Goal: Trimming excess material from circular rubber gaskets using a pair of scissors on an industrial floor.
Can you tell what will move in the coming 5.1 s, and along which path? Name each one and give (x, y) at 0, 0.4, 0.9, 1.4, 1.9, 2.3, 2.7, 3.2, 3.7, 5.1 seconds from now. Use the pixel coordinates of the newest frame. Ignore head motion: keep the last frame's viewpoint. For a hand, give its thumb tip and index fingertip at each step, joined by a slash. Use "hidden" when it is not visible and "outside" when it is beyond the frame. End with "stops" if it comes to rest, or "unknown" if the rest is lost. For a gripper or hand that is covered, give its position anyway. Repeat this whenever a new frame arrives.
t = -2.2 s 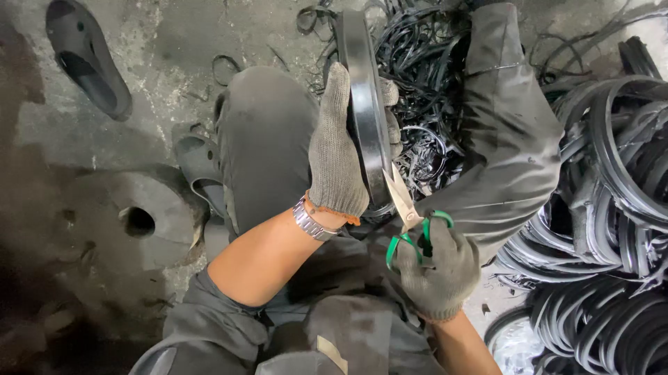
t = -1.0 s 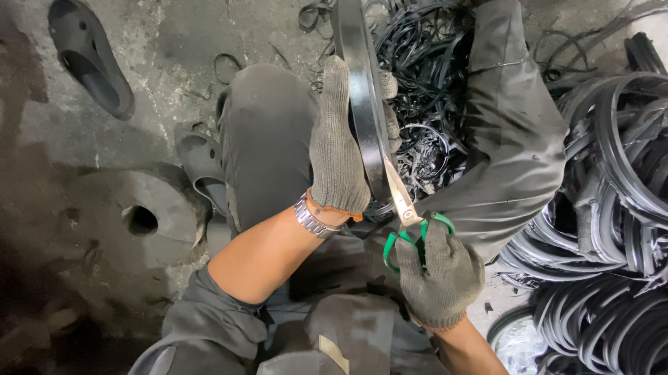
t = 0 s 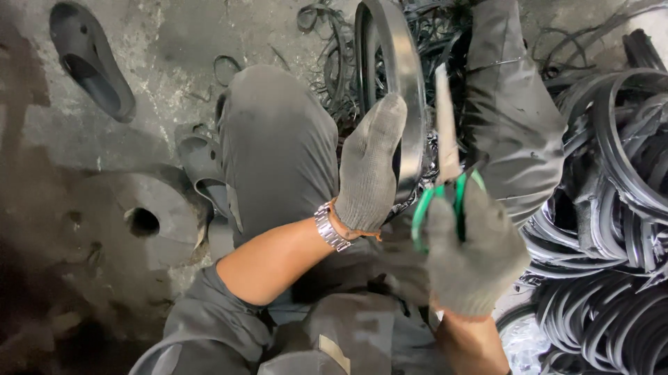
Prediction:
black rubber gasket ring: (406, 99) (393, 122) (369, 101) (366, 98) (367, 98) (367, 98) (375, 95) (381, 105) (369, 97) (393, 102)
green-handled scissors: (449, 172) (439, 200) (409, 225) (409, 218) (407, 217) (408, 213) (414, 204) (460, 184) (412, 227) (429, 198)
left hand: (391, 109)/(404, 95) (367, 88)/(410, 88) (336, 75)/(389, 77) (335, 77)/(384, 73) (338, 77)/(388, 75) (342, 80)/(379, 74) (352, 78)/(391, 76) (353, 78)/(402, 86) (336, 69)/(388, 77) (380, 90)/(411, 95)
right hand: (437, 194)/(446, 181) (435, 225)/(441, 206) (404, 247)/(430, 223) (398, 240)/(427, 218) (398, 240)/(429, 217) (400, 239)/(430, 216) (403, 233)/(437, 208) (453, 210)/(467, 194) (409, 251)/(429, 226) (420, 221)/(449, 200)

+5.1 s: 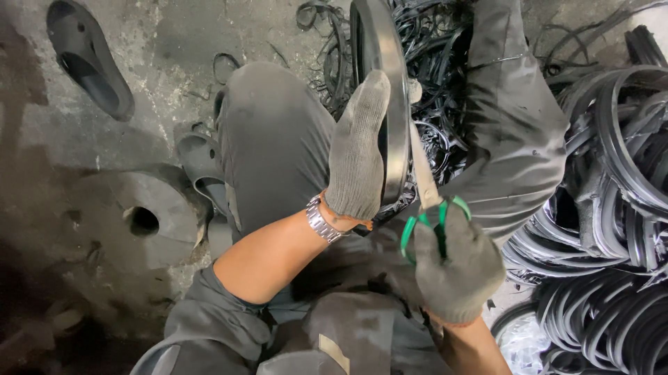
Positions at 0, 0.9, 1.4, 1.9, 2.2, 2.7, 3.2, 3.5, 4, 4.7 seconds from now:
black rubber gasket ring: (392, 99) (370, 102) (372, 95) (392, 99) (373, 107) (366, 107) (366, 98) (368, 98) (367, 98) (404, 90)
green-handled scissors: (429, 197) (413, 216) (413, 215) (447, 187) (427, 217) (410, 217) (412, 218) (412, 217) (411, 215) (443, 186)
left hand: (379, 87)/(411, 92) (337, 74)/(386, 78) (346, 73)/(390, 80) (366, 84)/(406, 90) (343, 68)/(390, 87) (334, 77)/(380, 81) (341, 86)/(380, 85) (343, 83)/(382, 84) (345, 86)/(372, 81) (401, 114)/(416, 133)
right hand: (419, 220)/(449, 199) (408, 237)/(433, 212) (403, 239)/(432, 215) (439, 212)/(451, 194) (422, 239)/(435, 222) (400, 237)/(431, 215) (401, 241)/(432, 220) (402, 241)/(433, 219) (402, 240)/(433, 216) (428, 213)/(449, 195)

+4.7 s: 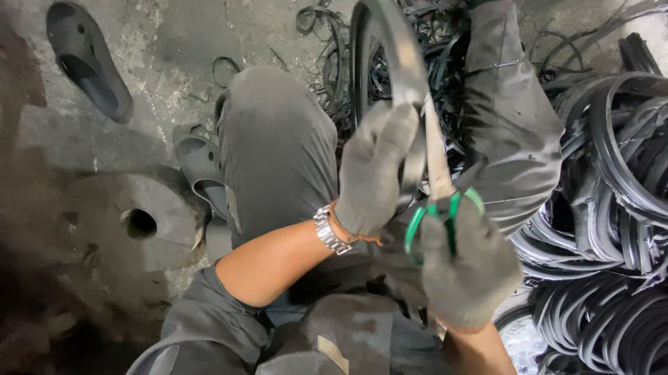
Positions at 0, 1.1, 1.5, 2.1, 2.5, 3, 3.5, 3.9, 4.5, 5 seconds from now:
black rubber gasket ring: (403, 92) (372, 108) (370, 101) (369, 100) (366, 97) (365, 98) (372, 97) (386, 99) (369, 100) (363, 102)
green-handled scissors: (441, 187) (408, 204) (409, 203) (430, 211) (413, 216) (411, 213) (413, 210) (452, 182) (414, 220) (409, 218)
left hand: (400, 115)/(415, 135) (342, 83)/(382, 82) (336, 81)/(387, 83) (336, 73)/(390, 75) (333, 67)/(388, 78) (333, 72)/(383, 76) (345, 68)/(390, 87) (358, 78)/(401, 85) (336, 70)/(385, 65) (330, 68)/(383, 69)
right hand: (427, 215)/(448, 196) (397, 231)/(429, 205) (396, 228)/(430, 203) (428, 235)/(444, 205) (409, 237)/(426, 217) (404, 234)/(429, 212) (406, 233)/(434, 211) (449, 203)/(460, 182) (411, 243)/(427, 221) (401, 236)/(429, 215)

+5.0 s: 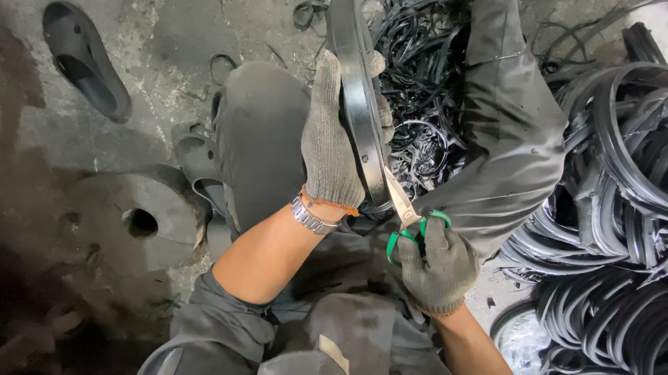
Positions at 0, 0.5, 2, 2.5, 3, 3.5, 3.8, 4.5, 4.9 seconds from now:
black rubber gasket ring: (358, 98) (376, 96) (362, 96) (380, 96) (356, 100) (355, 102) (353, 101) (373, 98) (366, 104)
green-handled scissors: (408, 216) (414, 202) (408, 209) (444, 184) (411, 222) (405, 218) (404, 216) (409, 207) (427, 210)
left hand: (324, 64)/(379, 64) (349, 69)/(387, 68) (331, 72)/(379, 67) (349, 79)/(391, 82) (319, 65)/(368, 72) (322, 62)/(375, 81) (318, 62)/(369, 75) (342, 67)/(390, 85) (332, 68)/(381, 84)
right hand: (400, 234)/(428, 212) (406, 225)/(438, 202) (399, 233)/(428, 210) (438, 211)/(457, 184) (411, 244)/(429, 218) (398, 235)/(426, 214) (400, 237)/(426, 211) (403, 232)/(429, 207) (424, 236)/(440, 204)

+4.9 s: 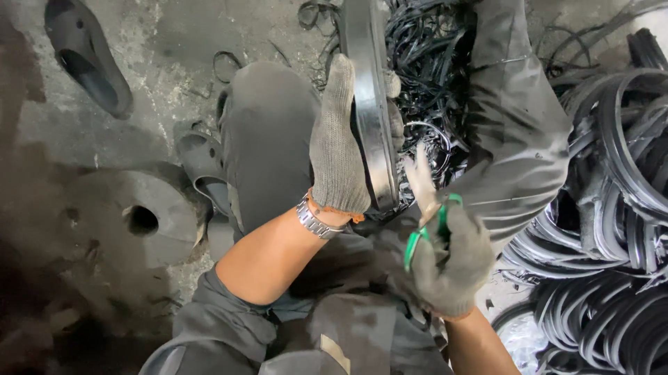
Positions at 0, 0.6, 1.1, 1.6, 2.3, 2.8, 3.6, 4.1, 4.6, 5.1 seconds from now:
black rubber gasket ring: (372, 102) (364, 100) (363, 99) (368, 97) (365, 97) (367, 95) (370, 94) (399, 103) (379, 99) (374, 101)
green-handled scissors: (430, 210) (405, 206) (409, 205) (429, 214) (413, 215) (411, 212) (411, 206) (494, 160) (419, 207) (406, 196)
left hand: (338, 64)/(387, 81) (331, 70)/(372, 70) (327, 68)/(378, 73) (333, 59)/(382, 67) (329, 68)/(378, 60) (338, 66)/(383, 61) (345, 59)/(384, 58) (377, 85)/(425, 95) (349, 70)/(390, 71) (339, 71)/(397, 82)
right hand: (427, 237)/(444, 204) (392, 231)/(429, 204) (401, 232)/(429, 206) (428, 238)/(444, 210) (408, 234)/(432, 211) (404, 235)/(433, 210) (402, 235)/(433, 208) (489, 182)/(499, 164) (408, 233)/(437, 201) (394, 222)/(431, 193)

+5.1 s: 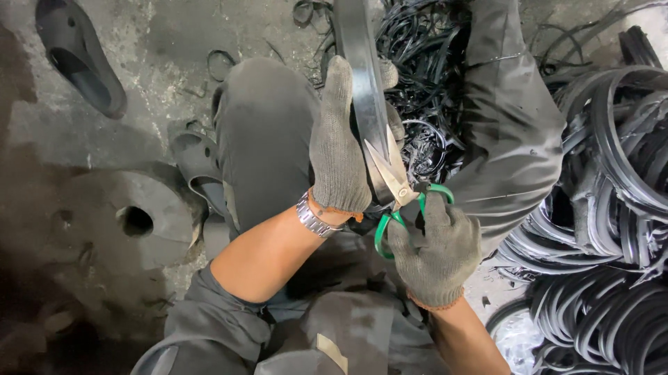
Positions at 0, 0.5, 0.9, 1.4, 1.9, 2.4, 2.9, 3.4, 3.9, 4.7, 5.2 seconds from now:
black rubber gasket ring: (368, 98) (368, 97) (366, 96) (364, 96) (369, 92) (373, 88) (396, 91) (385, 93) (361, 92) (359, 87) (353, 89)
green-handled scissors: (403, 194) (412, 193) (432, 204) (408, 206) (409, 199) (413, 183) (497, 121) (436, 194) (404, 213) (402, 207) (401, 201)
left hand: (333, 67)/(391, 78) (337, 70)/(390, 77) (331, 70)/(386, 73) (332, 68)/(386, 65) (344, 67)/(389, 67) (359, 73)/(391, 79) (378, 80)/(426, 80) (359, 63)/(408, 78) (326, 60)/(384, 66) (331, 68)/(373, 67) (315, 57)/(368, 62)
right hand: (391, 219)/(428, 190) (405, 222)/(431, 194) (432, 228)/(449, 197) (400, 229)/(430, 202) (400, 229)/(429, 204) (408, 217)/(432, 196) (497, 149)/(499, 131) (434, 220)/(448, 192) (403, 236)/(424, 211) (397, 230)/(423, 209) (395, 229)/(423, 201)

